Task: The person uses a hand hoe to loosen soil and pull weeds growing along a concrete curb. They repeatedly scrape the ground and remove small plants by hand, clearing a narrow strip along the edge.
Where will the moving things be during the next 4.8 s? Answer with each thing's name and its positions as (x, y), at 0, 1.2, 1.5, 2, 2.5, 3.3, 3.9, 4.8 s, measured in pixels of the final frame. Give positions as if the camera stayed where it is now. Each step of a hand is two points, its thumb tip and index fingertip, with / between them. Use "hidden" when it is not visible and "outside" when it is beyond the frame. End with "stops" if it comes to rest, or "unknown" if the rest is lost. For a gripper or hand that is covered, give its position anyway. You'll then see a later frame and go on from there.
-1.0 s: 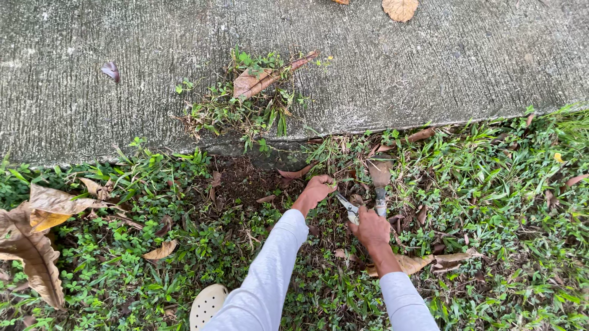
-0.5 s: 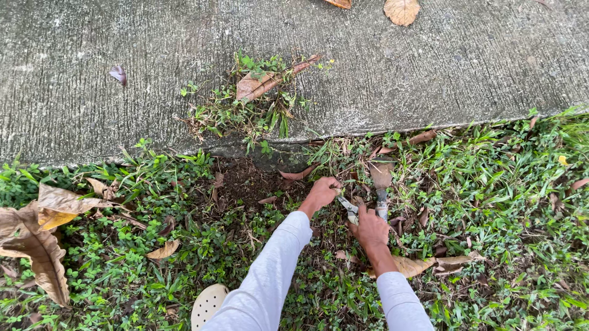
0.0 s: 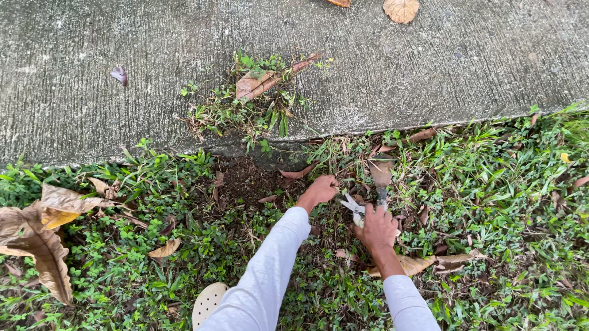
white-handled pruning shears: (358, 211) (351, 204) (358, 205) (387, 208) (386, 209) (376, 198) (412, 201) (412, 201)
rusty flat-bladed hand hoe: (381, 181) (381, 181) (381, 181) (381, 181) (381, 181) (381, 181) (385, 185) (384, 198)
left hand: (337, 190)/(337, 186) (335, 184)/(337, 180) (341, 157)/(340, 153) (342, 166)/(351, 149) (345, 178)/(348, 180) (347, 178)/(348, 179) (342, 180)/(345, 177) (344, 186)/(352, 177)
right hand: (353, 228)/(371, 210) (346, 218)/(362, 195) (358, 221)/(372, 197) (380, 223)/(399, 208) (374, 220)/(398, 206) (364, 211)/(387, 202) (380, 211)/(392, 203) (384, 218)/(391, 212)

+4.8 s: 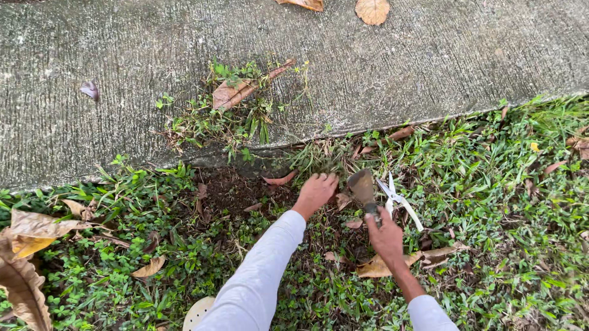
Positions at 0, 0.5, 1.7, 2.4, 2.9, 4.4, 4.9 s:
rusty flat-bladed hand hoe: (366, 197) (346, 200) (341, 214) (368, 199) (336, 215) (326, 206) (325, 193)
left hand: (327, 189)/(334, 179) (324, 187)/(325, 183) (313, 188)/(313, 190) (322, 155)/(318, 156) (307, 173)/(310, 172) (306, 181)/(301, 180) (307, 157)/(304, 164)
right hand: (368, 217)/(375, 210) (346, 216)/(349, 214) (343, 232)/(346, 227) (369, 220)/(368, 222) (339, 233)/(338, 232) (327, 222)/(326, 224) (327, 206)/(324, 208)

